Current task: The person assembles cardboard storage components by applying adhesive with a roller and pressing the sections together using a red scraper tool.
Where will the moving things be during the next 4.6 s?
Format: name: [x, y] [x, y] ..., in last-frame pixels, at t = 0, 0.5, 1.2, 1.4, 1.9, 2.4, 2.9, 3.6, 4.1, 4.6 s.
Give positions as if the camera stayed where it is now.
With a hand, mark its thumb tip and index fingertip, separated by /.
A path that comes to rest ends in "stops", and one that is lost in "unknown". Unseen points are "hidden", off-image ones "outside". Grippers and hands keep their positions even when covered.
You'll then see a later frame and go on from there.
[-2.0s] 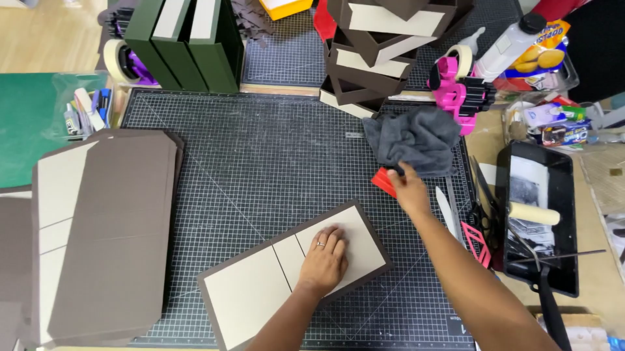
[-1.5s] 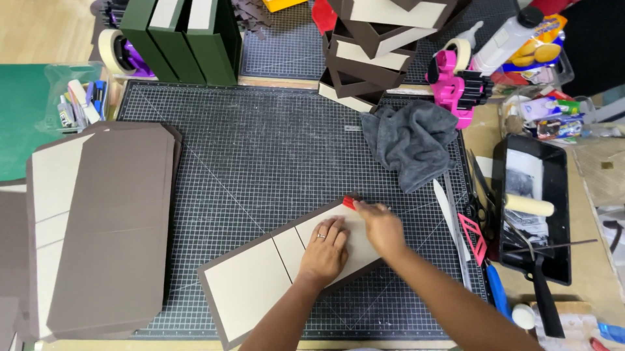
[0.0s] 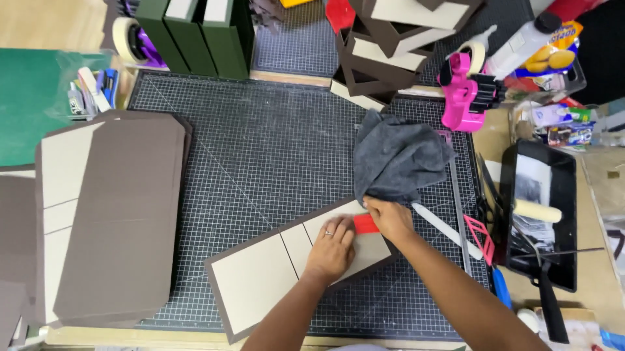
red plastic scraper: [365, 224] [399, 177] [355, 202] [375, 194] [360, 232] [386, 238] [377, 251] [389, 235] [366, 235] [390, 239]
dark grey cloth: [398, 159] [409, 147] stops
right hand: [370, 206]/[366, 206] [403, 186]/[416, 164] [372, 215]/[360, 206] [391, 206]/[380, 197] [374, 248]/[367, 238] [397, 256]/[393, 248] [388, 267]/[382, 255] [402, 251]/[395, 241] [379, 253]/[377, 248] [399, 242]/[389, 232]

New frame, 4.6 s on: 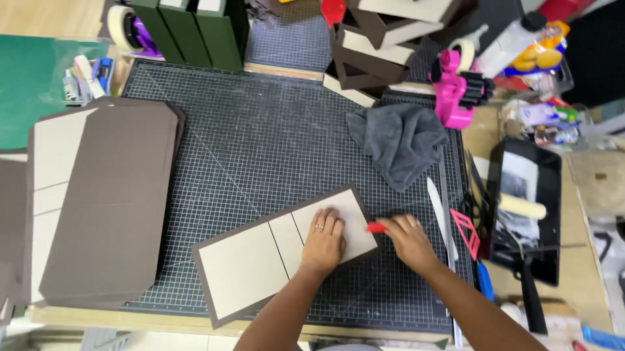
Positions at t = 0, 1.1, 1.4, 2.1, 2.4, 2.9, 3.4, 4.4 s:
red plastic scraper: [377, 228] [395, 231] [388, 236] [387, 237] [384, 238] [352, 168] [385, 245] [366, 277]
brown and cream cardboard cover with folded edges: [285, 250] [288, 247] [287, 248] [288, 248] [289, 246] [290, 249] [288, 248] [248, 264]
left hand: [343, 235]/[342, 224] [343, 235]/[343, 224] [343, 234]/[343, 223] [343, 233]/[343, 223] [344, 234]/[344, 223] [344, 235]/[344, 224] [343, 234]/[343, 224] [305, 295]/[318, 264]
right hand: [386, 231]/[377, 221] [384, 246]/[386, 216] [389, 242]/[381, 223] [388, 242]/[383, 225] [386, 242]/[380, 227] [353, 174]/[353, 160] [381, 249]/[378, 240] [360, 260]/[351, 246]

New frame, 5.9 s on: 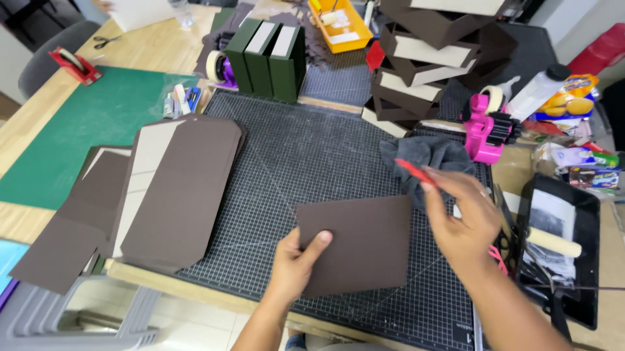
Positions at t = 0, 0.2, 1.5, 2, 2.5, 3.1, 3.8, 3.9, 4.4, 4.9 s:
red plastic scraper: [415, 173] [334, 209] [464, 246] [481, 248] stops
brown and cream cardboard cover with folded edges: [355, 244] [365, 265] [378, 273] [245, 238] outside outside [101, 196] stops
brown and cream cardboard cover with open flaps: [182, 191] [182, 191] [182, 191] [182, 191] [182, 191] [181, 189] [211, 194] [210, 196] [310, 202] [365, 213]
left hand: [325, 234]/[330, 222] [342, 237]/[345, 215] [320, 260]/[339, 256] [120, 240]/[148, 225] outside outside [120, 262]/[115, 206] [148, 254]/[156, 206] [215, 175]/[187, 182] [323, 152]/[331, 144]
right hand: [427, 181]/[429, 176] [351, 213]/[339, 210] [449, 249]/[450, 231] [312, 282]/[307, 266] [124, 300]/[128, 297] [185, 235]/[199, 248] [221, 215]/[244, 212] [228, 213]/[252, 198] [342, 233]/[362, 196] [403, 240]/[429, 200]

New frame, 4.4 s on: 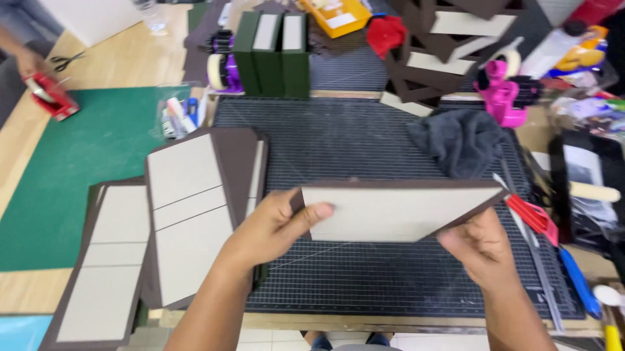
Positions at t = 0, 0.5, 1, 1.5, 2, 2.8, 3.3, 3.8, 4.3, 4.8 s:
red plastic scraper: [527, 214] [527, 214] [527, 214] [527, 214] [527, 214] [527, 214] [527, 214] [500, 203] [503, 202] [489, 160]
brown and cream cardboard cover with open flaps: [391, 210] [446, 207] [461, 222] [443, 217] [426, 226] [442, 236] [410, 232] [427, 243] [424, 240] [419, 245]
left hand: [327, 211]/[292, 226] [444, 160]/[438, 148] [467, 193]/[451, 136] [428, 191]/[422, 186] [416, 207]/[400, 203] [439, 245]/[404, 230] [458, 204]/[446, 191] [484, 209]/[474, 201] [478, 203]/[468, 200] [475, 202]/[463, 199]
right hand: [445, 236]/[458, 193] [500, 227]/[518, 182] [512, 221]/[511, 191] [502, 232]/[511, 198] [485, 254]/[484, 227] [468, 286]/[498, 245] [469, 247]/[466, 223] [498, 216]/[510, 195] [505, 213]/[513, 200] [497, 171]/[494, 150]

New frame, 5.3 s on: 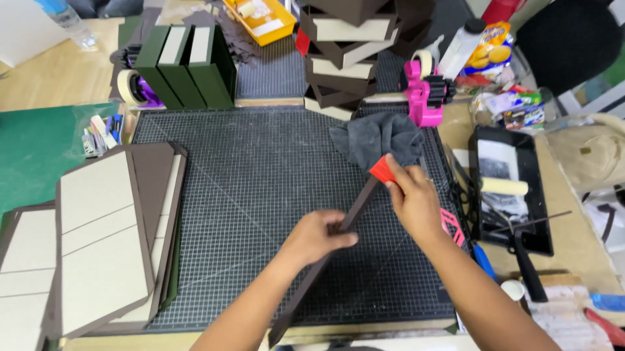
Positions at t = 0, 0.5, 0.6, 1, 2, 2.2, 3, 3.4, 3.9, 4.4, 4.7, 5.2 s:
red plastic scraper: [383, 171] [353, 212] [353, 212] [325, 267] [320, 287] outside [406, 264] [412, 298] [412, 298] [414, 264] [411, 260] [415, 203]
brown and cream cardboard cover with open flaps: [327, 249] [333, 258] [333, 261] [340, 254] [329, 273] [332, 261] [325, 270] [333, 258] [326, 270] [339, 276] [352, 259] [346, 263]
left hand: [359, 241]/[352, 225] [349, 251]/[343, 256] [347, 263]/[346, 261] [327, 301]/[328, 296] outside/[286, 323] [282, 346]/[290, 343] [269, 349]/[272, 328] outside/[259, 350] outside/[182, 327] [341, 294]/[338, 267] [378, 256]/[372, 243] [378, 252]/[373, 242]
right hand: [390, 183]/[387, 159] [363, 226]/[359, 197] [363, 224]/[358, 196] [341, 275]/[329, 246] [331, 289]/[329, 256] outside/[268, 333] [400, 267]/[417, 247] [354, 242]/[337, 230] [317, 287]/[302, 269] [412, 266]/[430, 256] [413, 270]/[421, 262] [422, 213]/[422, 189]

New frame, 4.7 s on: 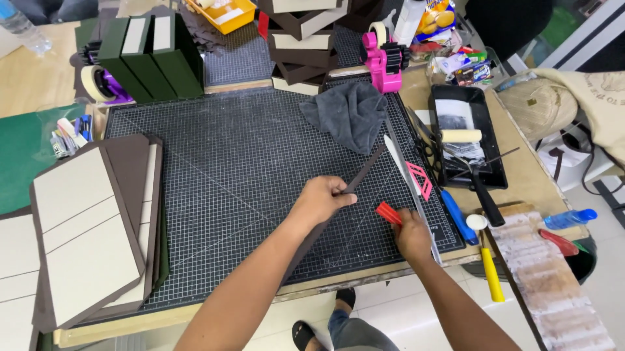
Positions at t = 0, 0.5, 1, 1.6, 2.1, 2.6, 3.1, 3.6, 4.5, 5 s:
red plastic scraper: [389, 214] [380, 146] [371, 162] [320, 211] [307, 226] [254, 301] [401, 211] stops
brown and cream cardboard cover with open flaps: [332, 210] [326, 214] [313, 236] [304, 236] [298, 241] [315, 217] [278, 231] [316, 188] [346, 180] [345, 180]
left hand: [354, 202]/[348, 194] [353, 198]/[349, 193] [323, 245]/[319, 234] [281, 287]/[279, 279] outside/[251, 298] [267, 315]/[268, 312] [248, 328]/[249, 307] [375, 286]/[349, 238] [361, 168]/[350, 169] [333, 135]/[322, 148]
right hand: [392, 225]/[399, 217] [390, 161]/[386, 138] [376, 174]/[376, 149] [326, 232]/[323, 200] [306, 248]/[309, 211] [259, 329]/[247, 291] [398, 226]/[409, 205] [348, 215]/[341, 183] [358, 204]/[371, 165] [380, 217]/[397, 184]

